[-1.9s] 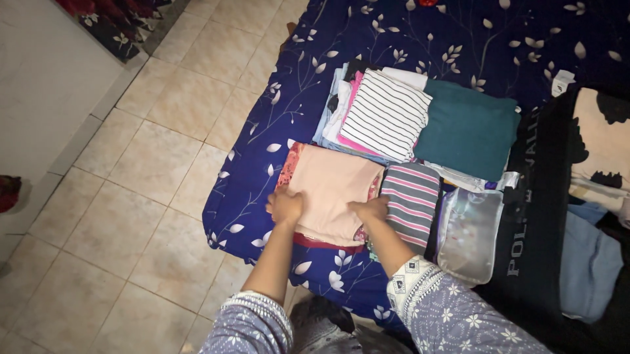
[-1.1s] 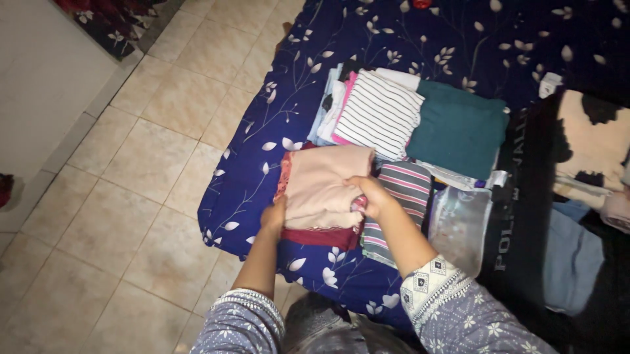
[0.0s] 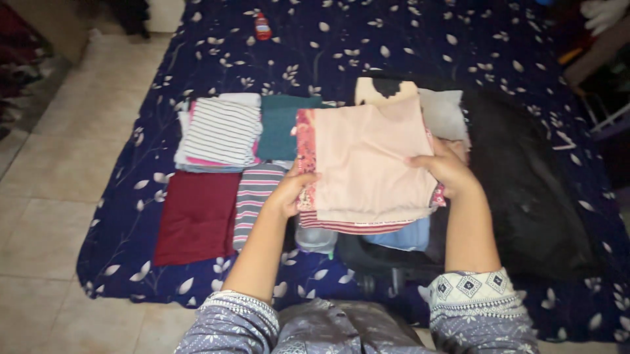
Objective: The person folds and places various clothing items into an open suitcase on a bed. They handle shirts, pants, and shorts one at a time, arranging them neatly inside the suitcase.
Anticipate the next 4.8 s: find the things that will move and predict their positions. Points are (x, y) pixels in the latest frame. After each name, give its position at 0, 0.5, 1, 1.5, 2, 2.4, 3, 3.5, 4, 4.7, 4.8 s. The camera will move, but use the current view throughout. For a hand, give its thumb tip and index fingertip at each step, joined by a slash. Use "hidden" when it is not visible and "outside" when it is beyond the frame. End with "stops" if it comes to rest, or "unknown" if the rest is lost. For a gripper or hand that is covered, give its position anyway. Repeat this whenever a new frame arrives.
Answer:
peach-topped bundle of folded clothes: (366, 165) (410, 189) (393, 206) (395, 202) stops
white shirt with thin black stripes: (224, 132) (224, 132) (224, 132) (224, 132) (224, 132) (224, 132) (224, 132) (224, 132) (226, 133) (225, 142) (224, 145)
left hand: (317, 180)/(315, 156) (369, 191)/(367, 165) (358, 201)/(340, 182) (378, 206)/(345, 186) (358, 172)/(351, 158) (275, 174)/(275, 165) (204, 174)/(206, 170) (202, 160)/(203, 158) (209, 152)/(206, 153) (209, 158)/(215, 151) (206, 151)/(213, 147)
right hand: (408, 164)/(409, 134) (432, 195)/(430, 175) (415, 216)/(420, 202) (417, 208)/(440, 195) (388, 171)/(391, 162) (331, 164)/(328, 156) (272, 164)/(271, 158) (262, 165)/(271, 157) (251, 154)/(273, 142) (257, 160)/(252, 155) (257, 161)/(250, 155)

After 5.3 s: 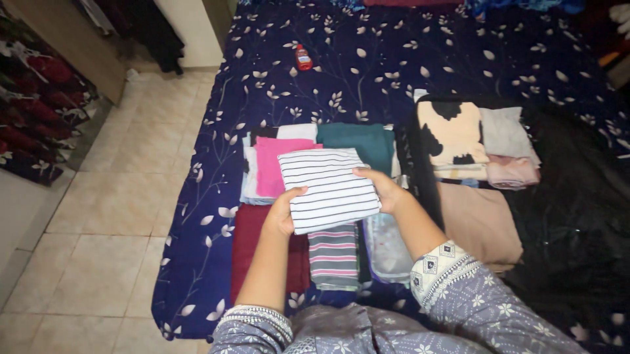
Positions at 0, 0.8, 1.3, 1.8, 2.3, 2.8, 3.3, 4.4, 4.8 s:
white shirt with thin black stripes: (330, 189) (480, 209) (541, 214) (525, 171) (506, 132) (511, 127) (504, 131) (508, 136) (508, 136)
left hand: (306, 190)/(317, 182) (436, 199)/(431, 186) (494, 204)/(489, 188) (486, 165)/(482, 157) (476, 135)/(468, 105) (480, 139)/(466, 111) (477, 143)/(471, 127) (407, 190)/(388, 175) (332, 197)/(316, 183)
right hand: (355, 173)/(345, 177) (498, 206)/(487, 182) (557, 212)/(544, 189) (542, 171)/(534, 157) (511, 147)/(528, 121) (519, 136)/(518, 121) (506, 149)/(510, 134) (454, 181)/(459, 164) (391, 191)/(396, 173)

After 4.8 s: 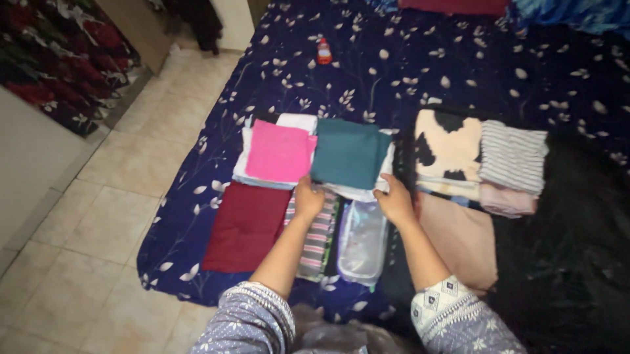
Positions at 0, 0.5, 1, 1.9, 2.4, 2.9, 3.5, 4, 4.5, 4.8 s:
folded maroon garment: (246, 228) (246, 228) (246, 228) (257, 223) (276, 203) (381, 202) (487, 228) (443, 228) (433, 226) (432, 232)
left hand: (320, 187)/(308, 171) (267, 195)/(259, 185) (249, 216)/(241, 207) (242, 226)/(249, 227) (271, 195)/(281, 187) (377, 212)/(377, 173) (446, 222)/(441, 190) (416, 235)/(388, 205) (424, 253)/(412, 218) (410, 271)/(415, 223)
right hand: (375, 190)/(384, 173) (331, 202)/(340, 187) (294, 230)/(305, 220) (277, 233)/(282, 228) (310, 204)/(292, 211) (403, 207)/(385, 201) (514, 226)/(507, 208) (461, 248)/(467, 224) (446, 249)/(465, 223) (444, 256)/(464, 230)

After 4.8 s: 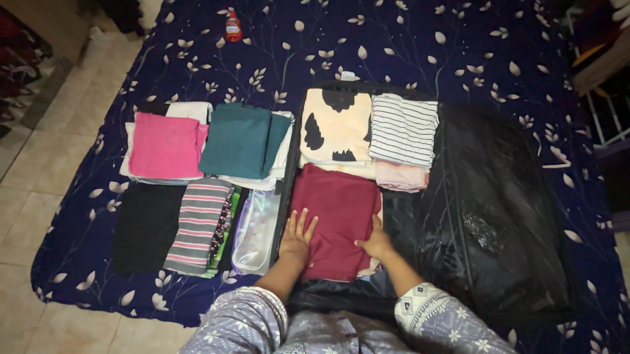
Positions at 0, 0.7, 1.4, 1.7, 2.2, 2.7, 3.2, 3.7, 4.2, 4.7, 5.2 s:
folded maroon garment: (336, 221) (335, 220) (372, 209) stops
folded black garment: (147, 227) (147, 227) (147, 227) (147, 227) (147, 227) (157, 231) (128, 238) (161, 213) (286, 215) (332, 221) (331, 213)
left hand: (312, 264)/(315, 215) (309, 225)/(294, 192) (205, 213)/(189, 184) (157, 224)/(142, 201) (142, 244)/(128, 229) (154, 242)/(137, 238) (131, 244)/(144, 245) (151, 215)/(166, 198) (263, 208)/(267, 183) (303, 214)/(302, 186) (302, 210)/(297, 183)
right hand: (356, 243)/(377, 215) (355, 209)/(374, 194) (274, 192)/(286, 177) (235, 203)/(244, 189) (192, 239)/(210, 223) (186, 238)/(215, 225) (165, 232)/(178, 224) (196, 206)/(209, 190) (321, 217)/(326, 196) (363, 221)/(361, 199) (357, 219)/(359, 192)

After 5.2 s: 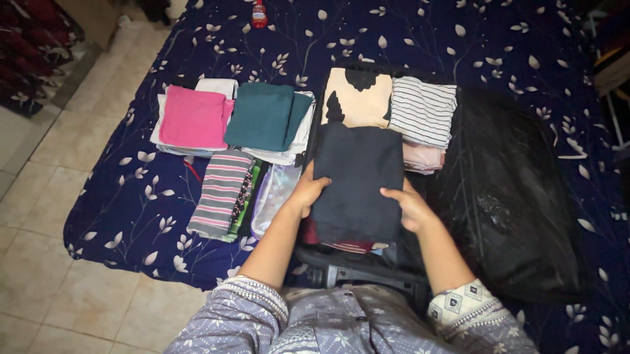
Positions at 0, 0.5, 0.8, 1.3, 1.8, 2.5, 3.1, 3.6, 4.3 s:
folded black garment: (358, 184) (352, 190) (350, 189) (349, 189) (350, 192) (353, 196) (332, 180) stops
left hand: (329, 183)/(324, 157) (330, 206)/(330, 166) (345, 197)/(330, 162) (350, 192)/(336, 160) (344, 197)/(337, 167) (343, 214)/(332, 186) (281, 183)/(279, 162) (226, 170)/(226, 153) (191, 161)/(193, 150)
right hand: (382, 193)/(384, 169) (363, 207)/(389, 183) (349, 219)/(354, 173) (345, 216)/(357, 169) (350, 214)/(359, 179) (364, 214)/(372, 192) (340, 185)/(349, 169) (290, 170)/(298, 158) (241, 159)/(250, 154)

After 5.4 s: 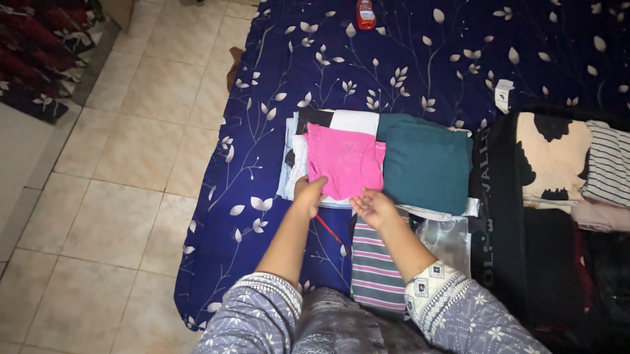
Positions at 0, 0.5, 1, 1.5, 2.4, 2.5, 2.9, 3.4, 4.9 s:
folded bright pink shirt: (345, 162) (355, 187) (394, 221) (482, 251) (612, 293) (614, 293) (627, 277) outside (606, 163)
left hand: (327, 176)/(319, 174) (333, 199)/(344, 182) (352, 205)/(363, 188) (447, 246)/(448, 206) (576, 279)/(567, 244) (577, 279)/(568, 245) (589, 262)/(580, 229) (594, 191)/(591, 163) (593, 160)/(587, 129)
right hand: (363, 187)/(363, 189) (385, 190)/(365, 189) (425, 219)/(417, 193) (526, 236)/(505, 219) outside/(617, 260) outside/(616, 260) outside/(629, 246) outside (595, 163)/(611, 140)

